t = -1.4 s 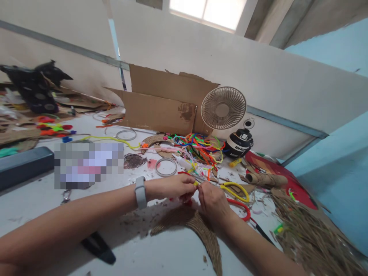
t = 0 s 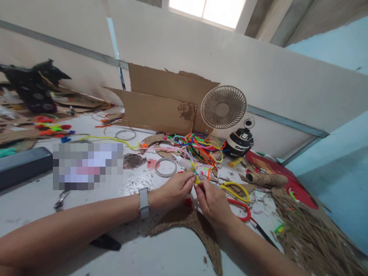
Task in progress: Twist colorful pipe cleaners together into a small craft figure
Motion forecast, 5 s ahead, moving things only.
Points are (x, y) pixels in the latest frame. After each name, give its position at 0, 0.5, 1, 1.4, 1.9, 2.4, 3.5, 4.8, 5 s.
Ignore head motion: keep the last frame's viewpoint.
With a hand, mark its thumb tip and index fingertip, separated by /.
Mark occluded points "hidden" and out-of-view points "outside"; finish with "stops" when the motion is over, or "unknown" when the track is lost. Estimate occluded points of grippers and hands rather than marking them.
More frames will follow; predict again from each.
small yellow pipe cleaner figure: (197, 180) (196, 185) (197, 188) (196, 172) (192, 165) (191, 159) (191, 168) (195, 168) (198, 168)
scissors with red and yellow handles: (228, 195) (228, 195) (228, 195) (225, 191) (224, 191) (230, 184) (222, 186) (225, 187) (224, 189)
left hand: (195, 178)/(192, 187) (198, 181)/(190, 192) (198, 183)/(194, 191) (196, 171)/(194, 180) (192, 165)/(191, 173) (189, 160)/(188, 167) (192, 169)/(192, 176) (194, 169)/(194, 176) (196, 170)/(196, 177)
right hand: (198, 188)/(197, 189) (202, 187)/(198, 188) (203, 186)/(199, 189) (221, 181)/(220, 181) (232, 203)/(230, 194) (228, 189)/(232, 184) (218, 198)/(221, 180) (220, 190)/(229, 188) (228, 194)/(232, 191)

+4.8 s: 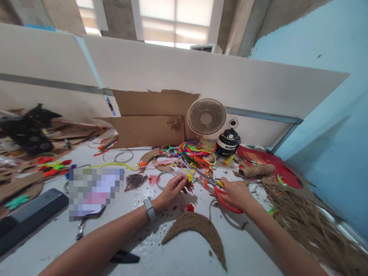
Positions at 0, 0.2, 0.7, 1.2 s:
small yellow pipe cleaner figure: (189, 177) (191, 177) (203, 199) (204, 205)
left hand: (188, 179)/(190, 184) (189, 180)/(191, 185) (201, 201)/(202, 208) (202, 205)/(202, 212)
right hand: (215, 191)/(223, 186) (222, 193)/(226, 189) (207, 195)/(205, 206) (205, 199)/(207, 209)

